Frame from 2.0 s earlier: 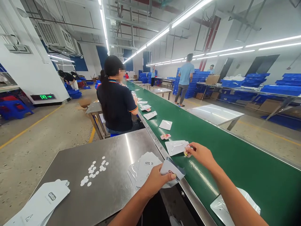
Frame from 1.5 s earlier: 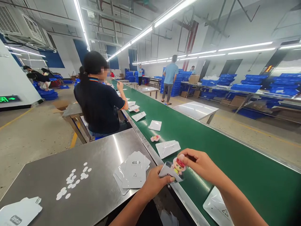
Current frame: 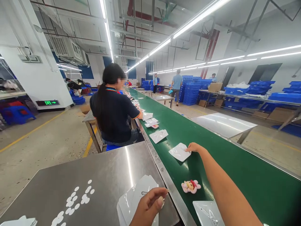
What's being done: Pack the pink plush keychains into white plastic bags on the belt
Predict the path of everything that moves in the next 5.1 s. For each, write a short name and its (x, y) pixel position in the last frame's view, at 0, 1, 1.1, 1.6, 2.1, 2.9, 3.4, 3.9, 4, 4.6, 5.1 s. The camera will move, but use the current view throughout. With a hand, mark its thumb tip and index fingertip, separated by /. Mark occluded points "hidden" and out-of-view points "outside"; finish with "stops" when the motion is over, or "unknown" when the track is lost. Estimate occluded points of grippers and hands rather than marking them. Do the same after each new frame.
pink plush keychain: (190, 186) (210, 218) (209, 213) (208, 212) outside hidden hidden hidden hidden hidden hidden
pink plush keychain: (155, 126) (155, 126) (155, 126) (155, 126) (155, 126) (155, 126) (155, 126) (155, 126) (155, 126) (185, 168) (179, 168)
white plastic bag: (180, 152) (187, 194) stops
white plastic bag: (143, 191) (174, 203) (176, 203) outside outside outside (224, 216) outside stops
white plastic bag: hidden hidden hidden (166, 147) (166, 147) (166, 147) (166, 147) (156, 156) (147, 163) outside hidden
left hand: (163, 198)/(167, 192) (174, 196)/(179, 197) (177, 200)/(181, 204) outside outside outside (159, 184)/(163, 175) (156, 176)/(155, 166) (161, 179)/(155, 161) (158, 179)/(163, 178) (170, 190)/(175, 188)
right hand: (185, 151)/(188, 150) (207, 198)/(216, 209) (208, 197)/(215, 206) (218, 200)/(215, 203) outside outside (227, 188)/(230, 193) (165, 154)/(164, 155) (161, 157)/(161, 159) (185, 158)/(189, 164) (181, 171)/(181, 171)

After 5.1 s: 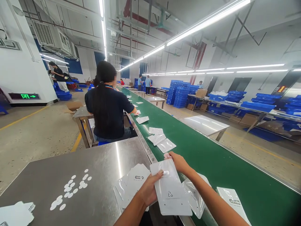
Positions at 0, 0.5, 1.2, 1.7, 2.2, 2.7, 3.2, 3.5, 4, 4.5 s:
pink plush keychain: (167, 156) (180, 166) hidden hidden hidden hidden hidden hidden hidden hidden
white plastic bag: (170, 187) (171, 185) (178, 193) (207, 191) (216, 178) (246, 215) (246, 215) (246, 215) (246, 215) hidden
white plastic bag: (166, 146) (166, 146) (166, 146) (166, 146) (166, 146) (166, 146) (216, 196) (225, 170) (189, 163) (178, 151)
white plastic bag: (156, 131) (156, 131) (156, 131) (156, 131) (156, 131) (156, 131) (156, 131) (156, 131) (180, 159) (177, 157)
left hand: (159, 169)/(163, 169) (172, 188)/(169, 182) (184, 202)/(186, 191) (172, 182)/(172, 171) (147, 202)/(153, 185) (150, 201)/(157, 185) (160, 208)/(168, 195) (162, 211)/(169, 196) (148, 210)/(152, 193) (147, 189)/(147, 175)
right hand: (168, 159)/(169, 159) (178, 165)/(178, 159) (181, 203)/(185, 213) (212, 185)/(215, 193) (223, 174)/(226, 177) (204, 173)/(199, 164) (216, 188)/(216, 186) (231, 170)/(226, 168) (189, 163)/(187, 157) (183, 154)/(183, 153)

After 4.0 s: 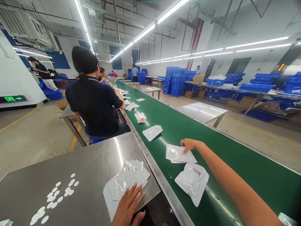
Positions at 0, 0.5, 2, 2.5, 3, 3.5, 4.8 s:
pink plush keychain: (141, 120) (141, 120) (141, 120) (141, 120) (141, 120) (158, 145) hidden
white plastic bag: (184, 156) (169, 146) (122, 152) (131, 176) (131, 185) stops
white plastic bag: (174, 153) (168, 153) (122, 184) hidden hidden hidden hidden
white plastic bag: (152, 132) (152, 132) (152, 132) (143, 123) (121, 136) (127, 152) (173, 155)
left hand: (142, 210)/(145, 193) (138, 190)/(138, 174) (123, 146)/(128, 149) (130, 171)/(131, 161) (138, 148)/(140, 143) (139, 153)/(139, 158) (131, 158)/(132, 150)
right hand: (186, 154)/(184, 147) (178, 146)/(178, 145) (143, 129)/(144, 135) (146, 133)/(149, 132) (138, 146)/(134, 145) (158, 137)/(163, 142) (177, 144)/(180, 149)

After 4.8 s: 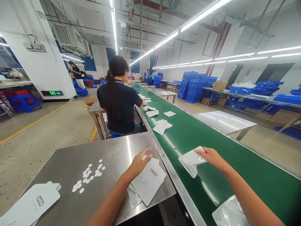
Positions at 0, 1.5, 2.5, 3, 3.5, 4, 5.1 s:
white plastic bag: (193, 160) (211, 185) hidden hidden hidden hidden hidden
white plastic bag: hidden (154, 170) (148, 179) (153, 178) stops
white plastic bag: (31, 204) (31, 204) (3, 219) outside outside outside (146, 161)
white plastic bag: (169, 114) (169, 114) (169, 114) (169, 114) (169, 114) (169, 114) (199, 136)
left hand: (152, 155)/(152, 148) (151, 158)/(153, 162) (38, 217)/(42, 202) outside outside outside (142, 164)/(143, 163)
right hand: (195, 150)/(199, 156) (154, 172)/(156, 166) (133, 165)/(133, 162) outside outside/(74, 210) (104, 219)/(95, 223) (194, 139)/(194, 138)

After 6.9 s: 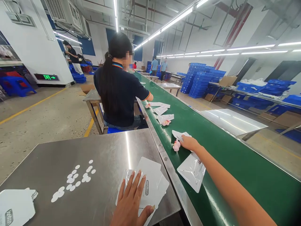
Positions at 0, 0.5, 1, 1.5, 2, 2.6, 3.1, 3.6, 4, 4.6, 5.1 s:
pink plush keychain: (176, 146) (176, 146) (176, 146) (184, 157) (193, 171) (205, 193) hidden hidden hidden hidden hidden
pink plush keychain: (166, 122) (166, 122) (166, 122) (166, 122) (166, 122) (166, 122) (166, 122) (166, 122) (166, 122) (166, 122) outside
white plastic bag: (185, 136) (176, 148) (146, 190) outside outside outside outside (236, 224) hidden hidden hidden
white plastic bag: (178, 135) (159, 168) (144, 199) outside outside outside outside hidden hidden hidden hidden
white plastic bag: hidden hidden hidden hidden hidden hidden hidden (146, 189) (145, 190) outside outside
left hand: (149, 204)/(145, 177) (146, 175)/(138, 149) (142, 177)/(144, 167) (167, 195)/(170, 184) (194, 217)/(191, 208) outside outside (153, 183)/(150, 166) (153, 180)/(157, 169) outside outside
right hand: (180, 142)/(182, 139) (177, 148)/(173, 143) (160, 166)/(162, 168) (173, 177)/(171, 176) (197, 165)/(200, 170) (239, 203)/(234, 205) outside (233, 194)/(239, 198) (193, 191)/(187, 178) (219, 176)/(222, 187) outside

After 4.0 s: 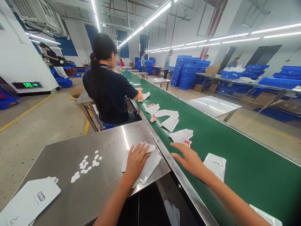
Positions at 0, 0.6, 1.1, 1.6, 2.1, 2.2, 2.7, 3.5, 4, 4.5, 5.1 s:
pink plush keychain: (188, 144) (188, 144) (206, 174) hidden hidden hidden hidden hidden hidden hidden hidden
pink plush keychain: (153, 119) (153, 119) (153, 119) (153, 119) (153, 119) (153, 119) (153, 119) (182, 150) (195, 164) hidden hidden
white plastic bag: (143, 160) (173, 177) (192, 181) (217, 191) (217, 158) (217, 158) (217, 158) (217, 158) (217, 158) (217, 158) hidden
white plastic bag: (161, 114) (161, 114) (161, 114) (161, 114) (161, 114) (175, 123) (184, 123) (179, 166) (191, 175) (214, 190) (213, 177)
white plastic bag: (173, 114) (173, 114) (173, 114) (173, 114) (173, 114) (173, 114) (173, 114) (173, 114) (173, 114) (173, 114) (186, 136)
left hand: (149, 154)/(151, 146) (175, 173)/(175, 176) (193, 188)/(189, 178) (214, 208)/(207, 181) (161, 162)/(161, 151) (159, 162)/(160, 150) (166, 154)/(162, 140) (175, 166)/(175, 165) (188, 178)/(187, 170) (206, 188)/(201, 185) (209, 163)/(209, 166)
right hand: (176, 154)/(173, 147) (197, 145)/(200, 152) (202, 163)/(202, 166) (213, 188)/(213, 197) (191, 135)/(190, 134) (176, 131)/(176, 129) (181, 127)/(181, 131) (175, 143)/(180, 146) (193, 157)/(191, 162) (210, 172)/(204, 175) unknown

